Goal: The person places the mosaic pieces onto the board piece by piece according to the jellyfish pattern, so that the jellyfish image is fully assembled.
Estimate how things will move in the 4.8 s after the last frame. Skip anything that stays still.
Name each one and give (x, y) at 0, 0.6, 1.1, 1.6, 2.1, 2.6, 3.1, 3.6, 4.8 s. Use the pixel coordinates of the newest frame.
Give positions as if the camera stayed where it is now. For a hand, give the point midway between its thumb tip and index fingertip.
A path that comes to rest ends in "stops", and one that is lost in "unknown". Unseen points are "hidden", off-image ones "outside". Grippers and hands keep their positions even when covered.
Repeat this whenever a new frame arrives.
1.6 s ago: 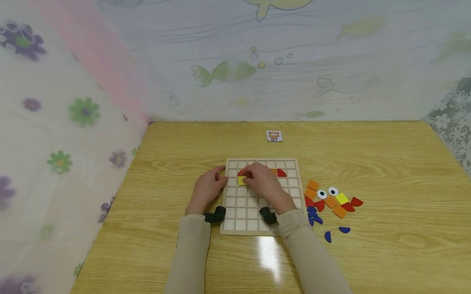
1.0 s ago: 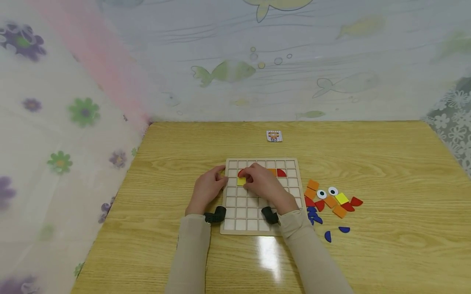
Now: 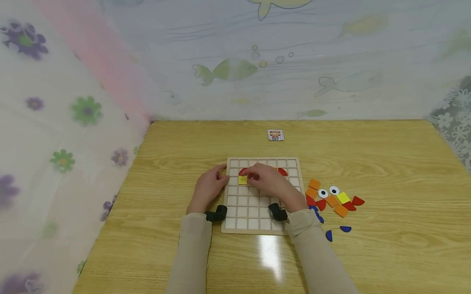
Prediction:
round eye tile: (334, 190) (334, 190) (334, 190) (334, 190) (334, 190) (334, 187) (323, 178) (289, 180) (254, 181)
right hand: (244, 178) (277, 175) (311, 176) (332, 184) (330, 188) (329, 187) (319, 175) (285, 178) (253, 178)

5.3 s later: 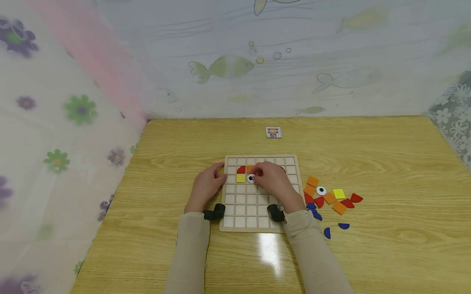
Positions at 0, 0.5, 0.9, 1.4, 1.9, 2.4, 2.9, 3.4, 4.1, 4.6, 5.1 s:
round eye tile: (322, 190) (322, 190) (322, 190) (322, 190) (322, 190) (322, 190) (321, 188) (322, 186) (313, 174) (289, 172) (277, 174)
right hand: (250, 176) (250, 176) (253, 172) (274, 170) (300, 173) (317, 182) (318, 186) (318, 186) (308, 172) (285, 172) (274, 172)

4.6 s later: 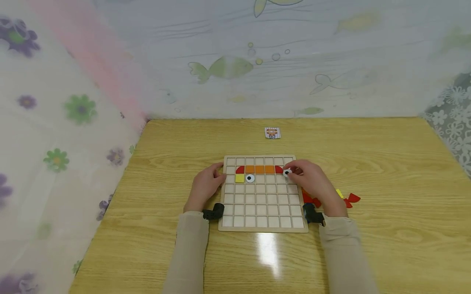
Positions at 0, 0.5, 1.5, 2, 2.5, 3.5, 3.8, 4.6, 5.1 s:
round eye tile: (287, 172) (276, 174) (270, 178) stops
yellow square tile: (339, 193) (339, 193) (339, 193) (339, 193) (338, 193) (336, 194) (334, 191) (336, 184) (337, 180)
right hand: (284, 172) (273, 172) (266, 177) (277, 169) (302, 165) (332, 190) (331, 191) (330, 185) (328, 180)

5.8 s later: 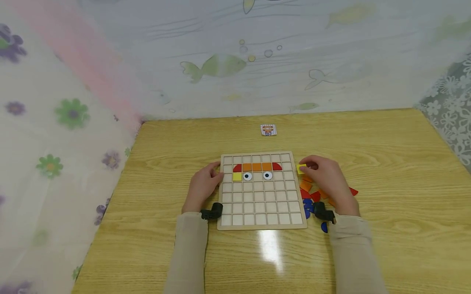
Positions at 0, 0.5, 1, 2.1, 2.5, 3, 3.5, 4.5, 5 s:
yellow square tile: (302, 169) (285, 172) (278, 175) stops
right hand: (297, 167) (282, 169) (277, 171) (283, 168) (297, 166) (329, 167) (337, 175) (347, 188) (349, 185)

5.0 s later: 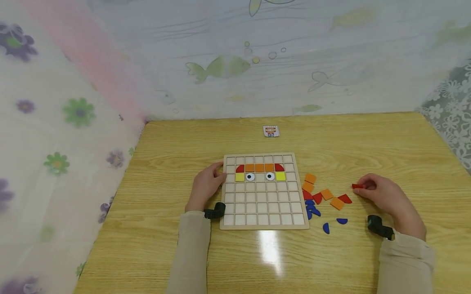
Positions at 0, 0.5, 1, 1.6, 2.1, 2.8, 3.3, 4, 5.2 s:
red quarter-circle tile: (358, 186) (334, 175) (297, 177) (269, 180) (251, 181) (239, 185) stops
right hand: (351, 187) (327, 175) (291, 175) (264, 177) (246, 178) (234, 184) (235, 185) (235, 184) (286, 181)

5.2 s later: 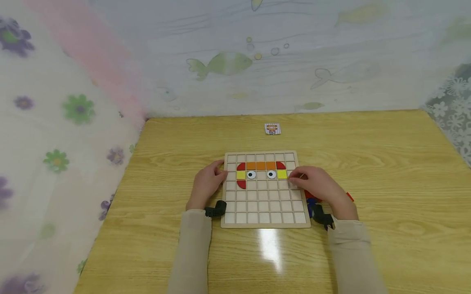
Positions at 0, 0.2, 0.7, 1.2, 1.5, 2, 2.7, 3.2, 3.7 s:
orange square tile: hidden hidden (312, 176) (310, 176) (307, 177) (305, 172) (269, 179) (252, 184) (251, 185)
right hand: (287, 180) (297, 179) (310, 175) (310, 176) (309, 176) (304, 170) (268, 176) (252, 182) (251, 183)

